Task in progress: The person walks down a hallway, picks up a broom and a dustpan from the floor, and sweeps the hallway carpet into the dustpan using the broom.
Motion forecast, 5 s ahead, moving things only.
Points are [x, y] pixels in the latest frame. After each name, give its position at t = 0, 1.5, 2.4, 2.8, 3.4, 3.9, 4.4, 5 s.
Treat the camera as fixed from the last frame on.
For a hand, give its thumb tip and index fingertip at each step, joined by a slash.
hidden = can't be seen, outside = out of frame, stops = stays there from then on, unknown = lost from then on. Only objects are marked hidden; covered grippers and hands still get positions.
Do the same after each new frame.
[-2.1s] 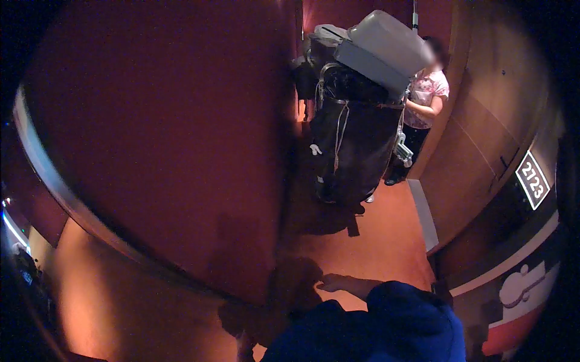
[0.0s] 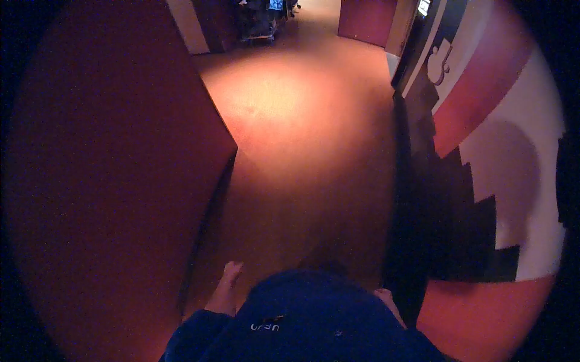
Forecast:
left hand: [246, 254]/[243, 254] [214, 90]/[214, 92] [159, 75]/[160, 76] [147, 78]/[148, 78] [125, 77]/[125, 78] [115, 82]/[116, 82] [105, 83]/[106, 84] [102, 87]/[103, 88]
right hand: [374, 286]/[374, 289] [282, 65]/[282, 66] [206, 51]/[207, 52] [166, 52]/[167, 53] [160, 55]/[161, 55] [131, 61]/[132, 62] [132, 63]/[132, 63] [111, 71]/[111, 71]

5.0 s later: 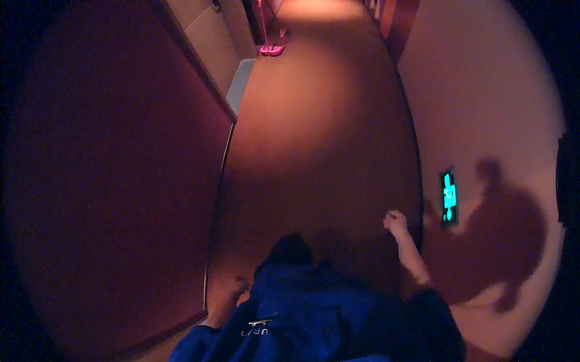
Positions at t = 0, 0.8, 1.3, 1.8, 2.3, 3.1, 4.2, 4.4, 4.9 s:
pink long-handled dustpan: [270, 49] [270, 49] [270, 49] [270, 49] [271, 45] [283, 20] stops
pink broom with red handle: [276, 18] [276, 18] [276, 18] [276, 18] [269, 22] [331, 12] [288, 20] [288, 17] [287, 33]
left hand: [247, 275]/[247, 276] [264, 75]/[263, 77] [251, 21]/[249, 23] outside/[256, 0] [261, 1]/[261, 1] outside outside stops
right hand: [384, 211]/[384, 208] [361, 108]/[361, 111] [295, 8]/[295, 9] outside outside outside outside outside [281, 2]/[285, 5]

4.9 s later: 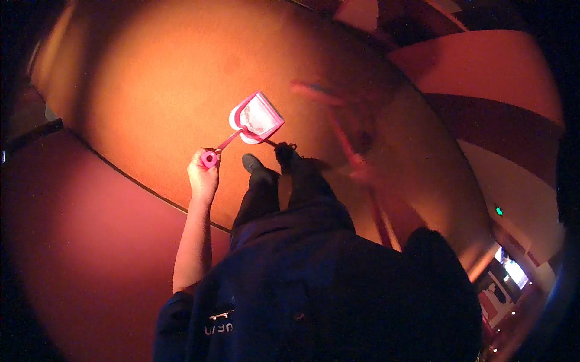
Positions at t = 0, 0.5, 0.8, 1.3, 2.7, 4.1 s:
pink long-handled dustpan: [254, 120] [253, 119] [255, 114] [257, 113] [326, 138] [353, 160]
pink broom with red handle: [347, 147] [380, 140] [304, 112] [301, 55] [332, 18] [391, 67]
left hand: [218, 150]/[214, 153] [217, 153]/[215, 154] [221, 142]/[218, 148] [238, 180]/[244, 186] [372, 201]/[378, 203] [390, 219]/[389, 219]
right hand: [352, 172]/[352, 156] [376, 164]/[375, 152] [341, 136]/[334, 125] [322, 77]/[318, 75] [371, 25]/[368, 27] [417, 87]/[407, 76]

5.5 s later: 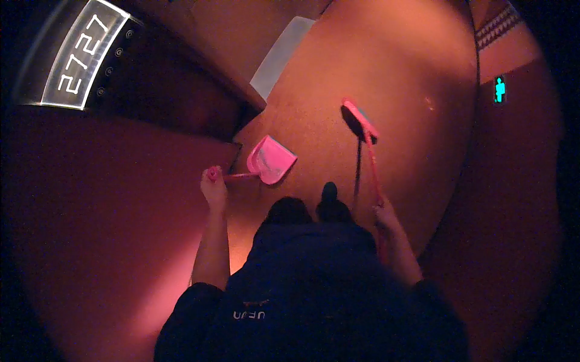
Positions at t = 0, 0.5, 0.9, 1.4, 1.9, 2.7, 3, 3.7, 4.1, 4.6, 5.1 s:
pink long-handled dustpan: [269, 163] [263, 95] [265, 66] [274, 39] [274, 38] [276, 35] [284, 34] [283, 35] [279, 33] [277, 32] [276, 28]
pink broom with red handle: [374, 169] [327, 110] [311, 87] [345, 12] [324, 28] [336, 26] [351, 16] [352, 6] [330, 42] [335, 27] [339, 13]
left hand: [220, 167]/[218, 170] [223, 102]/[221, 108] [238, 66]/[236, 72] [243, 52]/[241, 53] [244, 52]/[243, 52] [247, 52]/[246, 52] [256, 50]/[255, 51] [259, 47]/[259, 49] [257, 43]/[256, 46] [258, 41]/[257, 44] [256, 34]/[255, 41]
right hand: [373, 206]/[373, 195] [349, 138]/[345, 126] [340, 111]/[338, 101] [356, 26]/[355, 24] [359, 31]/[353, 27] [372, 30]/[366, 26] [369, 38]/[366, 35] [368, 21]/[366, 16] [381, 39]/[368, 36] [370, 39]/[360, 33] [360, 27]/[355, 22]

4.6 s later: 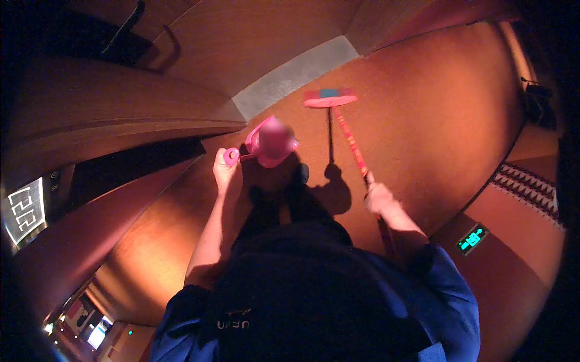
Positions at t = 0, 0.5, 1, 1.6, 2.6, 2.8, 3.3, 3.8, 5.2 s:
pink long-handled dustpan: [270, 144] [271, 139] [264, 138] [258, 143] [227, 184] [199, 197] [172, 216] [178, 212] [177, 229]
pink broom with red handle: [354, 147] [378, 126] [353, 146] [335, 167] [354, 141] [266, 191] [264, 208] [232, 236] [249, 241]
left hand: [237, 151]/[233, 158] [238, 142]/[233, 150] [231, 142]/[232, 151] [236, 143]/[232, 151] [168, 206]/[169, 207] [158, 213]/[158, 213] [156, 216]/[156, 216] [151, 222]/[151, 221] [149, 239]/[150, 239]
right hand: [370, 203]/[372, 178] [379, 172]/[382, 154] [380, 195]/[383, 169] [372, 217]/[372, 193] [352, 185]/[357, 168] [283, 243]/[284, 222] [273, 249]/[278, 228] [259, 280]/[260, 261] [272, 284]/[274, 269]

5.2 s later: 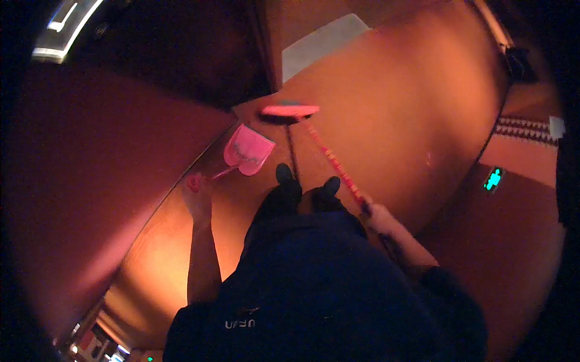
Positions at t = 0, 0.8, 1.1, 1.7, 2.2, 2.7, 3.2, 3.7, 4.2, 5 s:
pink long-handled dustpan: [247, 152] [324, 151] [361, 146] [354, 134] [312, 108] [309, 113] [321, 116] [318, 107] [315, 102] [308, 88]
pink broom with red handle: [333, 163] [385, 197] [419, 209] [394, 234] [288, 155] [295, 178] [333, 203] [307, 143] [288, 123] [311, 120]
left hand: [203, 176]/[202, 179] [270, 146]/[262, 155] [322, 135]/[313, 141] [327, 89]/[321, 91] [301, 82]/[299, 80] [297, 92]/[294, 90] [309, 81]/[309, 80] [307, 81]/[306, 79] [305, 78]/[304, 77] [281, 74]/[279, 75]
right hand: [370, 208]/[369, 188] [394, 245]/[399, 227] [397, 242]/[403, 227] [371, 266]/[378, 257] [253, 208]/[271, 196] [263, 195]/[273, 187] [301, 218]/[311, 213] [286, 180]/[298, 173] [277, 164]/[286, 164] [309, 161]/[313, 147]

